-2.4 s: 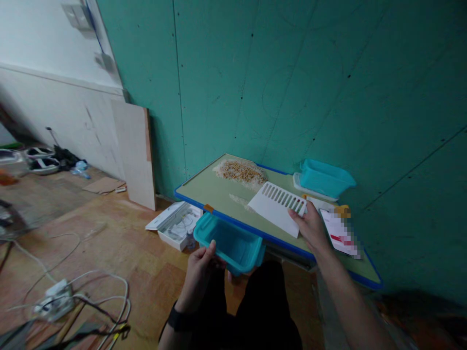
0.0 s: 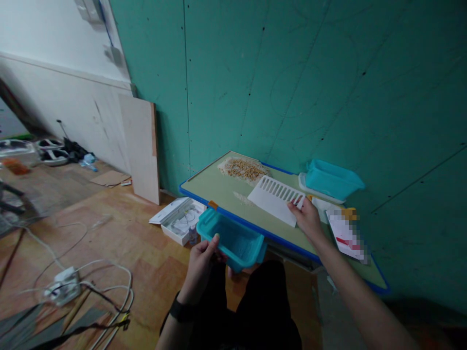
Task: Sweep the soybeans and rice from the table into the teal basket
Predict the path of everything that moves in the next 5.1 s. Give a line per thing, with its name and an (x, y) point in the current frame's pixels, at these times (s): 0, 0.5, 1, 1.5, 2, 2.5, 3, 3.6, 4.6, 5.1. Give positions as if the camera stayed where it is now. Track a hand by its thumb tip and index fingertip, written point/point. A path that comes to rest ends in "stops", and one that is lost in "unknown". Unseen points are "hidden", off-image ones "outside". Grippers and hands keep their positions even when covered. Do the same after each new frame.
white slotted plastic divider: (277, 199) (255, 194) (248, 197) (247, 202) (246, 202) (267, 185) (251, 185) (268, 194) (259, 204) (255, 203)
right hand: (288, 203)/(291, 202) (265, 196)/(268, 192) (258, 197)/(261, 193) (258, 202)/(261, 200) (256, 201)/(260, 199) (274, 187)/(278, 186) (260, 185)/(263, 184) (276, 197)/(280, 194) (270, 205)/(273, 202) (266, 204)/(270, 201)

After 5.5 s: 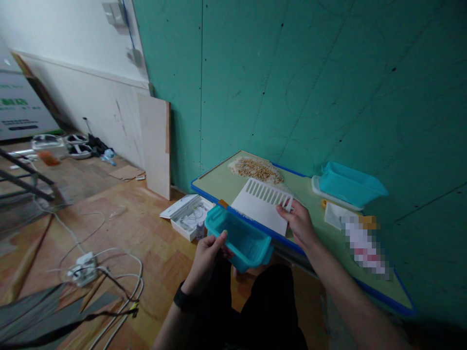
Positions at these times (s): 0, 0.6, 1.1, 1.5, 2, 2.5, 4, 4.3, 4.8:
white slotted plastic divider: (263, 205) (259, 203) (268, 189) (253, 193) (253, 198) (251, 202) (304, 201) (292, 191) (271, 187)
right hand: (274, 206)/(277, 202) (270, 202)/(273, 200) (277, 191)/(281, 188) (264, 194)/(267, 192) (263, 199)/(268, 197) (261, 202)/(265, 200) (314, 206)/(318, 211) (301, 197)/(305, 202) (280, 194)/(283, 196)

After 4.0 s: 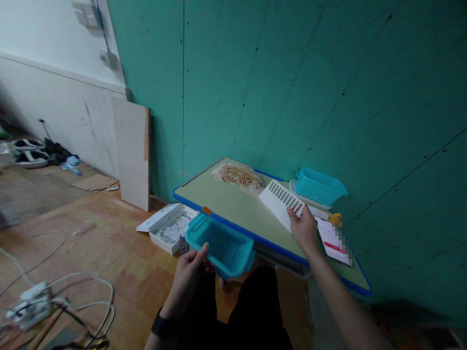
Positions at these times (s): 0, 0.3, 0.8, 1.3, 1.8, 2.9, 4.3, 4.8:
white slotted plastic divider: (282, 204) (271, 195) (252, 192) (241, 197) (249, 186) (245, 186) hidden (291, 223)
right hand: (289, 208)/(293, 213) (279, 200)/(283, 204) (261, 199)/(263, 200) (252, 203)/(253, 200) (258, 192)/(261, 193) (254, 191)/(255, 189) unknown

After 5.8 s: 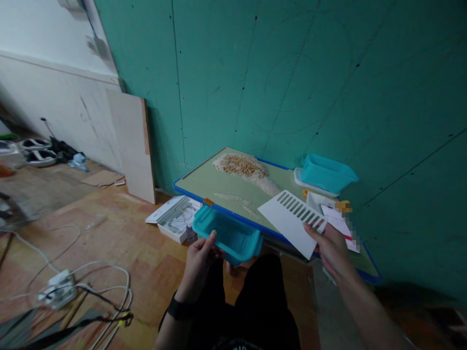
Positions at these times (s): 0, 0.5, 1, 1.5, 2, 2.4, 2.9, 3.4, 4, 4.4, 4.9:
teal plastic basket: (228, 234) (227, 234) (226, 233) (225, 233) (225, 234) (221, 233) (221, 232) (219, 232) (213, 231) stops
white slotted plastic divider: (293, 221) (263, 215) (301, 214) (265, 204) (251, 206) (276, 199) (256, 200) (249, 202) (253, 193) (243, 198) (244, 193)
left hand: (216, 233)/(216, 249) (217, 231)/(216, 248) (216, 232)/(216, 249) (214, 232)/(213, 248) (213, 233)/(213, 249) (209, 232)/(209, 247) (210, 230)/(209, 246) (208, 230)/(209, 247) (201, 228)/(199, 244) stops
right hand: (304, 223)/(305, 218) (274, 216)/(274, 211) (307, 215)/(309, 211) (275, 204)/(277, 203) (264, 205)/(265, 200) (285, 202)/(287, 197) (264, 202)/(266, 196) (261, 203)/(262, 198) (262, 195)/(264, 191) (253, 199)/(255, 195) (253, 194)/(257, 191)

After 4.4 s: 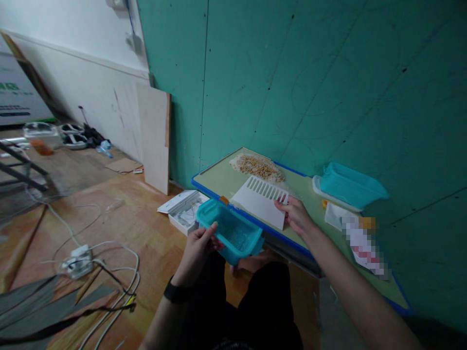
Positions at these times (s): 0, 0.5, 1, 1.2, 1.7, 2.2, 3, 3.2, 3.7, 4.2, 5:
teal plastic basket: (230, 230) (229, 230) (226, 227) (227, 227) (228, 227) (231, 230) (230, 231) (229, 230) (231, 231) (233, 234) (242, 239)
white slotted plastic divider: (260, 200) (263, 196) (253, 190) (249, 195) (253, 197) (338, 229) (314, 209) (305, 199) (287, 185) (276, 186) (281, 186)
left hand: (218, 224)/(214, 240) (216, 226)/(212, 242) (216, 221)/(210, 238) (215, 223)/(211, 239) (216, 224)/(213, 239) (221, 227)/(216, 242) (219, 228)/(215, 243) (217, 228)/(214, 243) (220, 229)/(217, 244) (220, 230)/(215, 244) (230, 238)/(224, 252)
right hand: (272, 202)/(273, 199) (273, 198)/(276, 195) (262, 193)/(265, 189) (259, 196)/(262, 194) (263, 197)/(267, 195) (349, 240)/(351, 236) (325, 218)/(327, 221) (314, 209)/(316, 210) (295, 194)/(296, 193) (288, 194)/(288, 191) (292, 193)/(291, 191)

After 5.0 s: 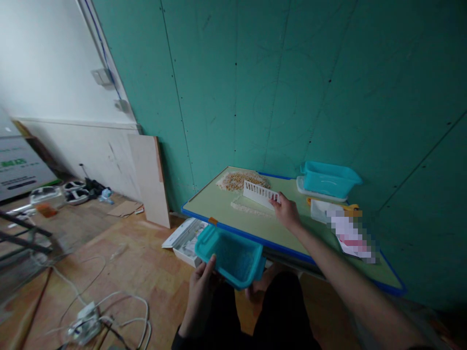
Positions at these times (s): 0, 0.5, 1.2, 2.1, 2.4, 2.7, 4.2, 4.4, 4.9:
white slotted plastic divider: (261, 195) (253, 192) (247, 192) (241, 198) (266, 196) (311, 216) (260, 211) (255, 212) (266, 209)
left hand: (217, 257)/(215, 272) (216, 256)/(216, 272) (216, 257)/(215, 273) (215, 257)/(216, 272) (216, 257)/(217, 274) (216, 257)/(216, 272) (219, 246)/(219, 263) stops
right hand: (271, 200)/(271, 198) (262, 196)/(262, 195) (256, 195)/(258, 195) (251, 202)/(254, 202) (278, 199)/(279, 199) (323, 223)/(324, 221) (271, 216)/(274, 219) (266, 216)/(270, 219) (278, 215)/(280, 215)

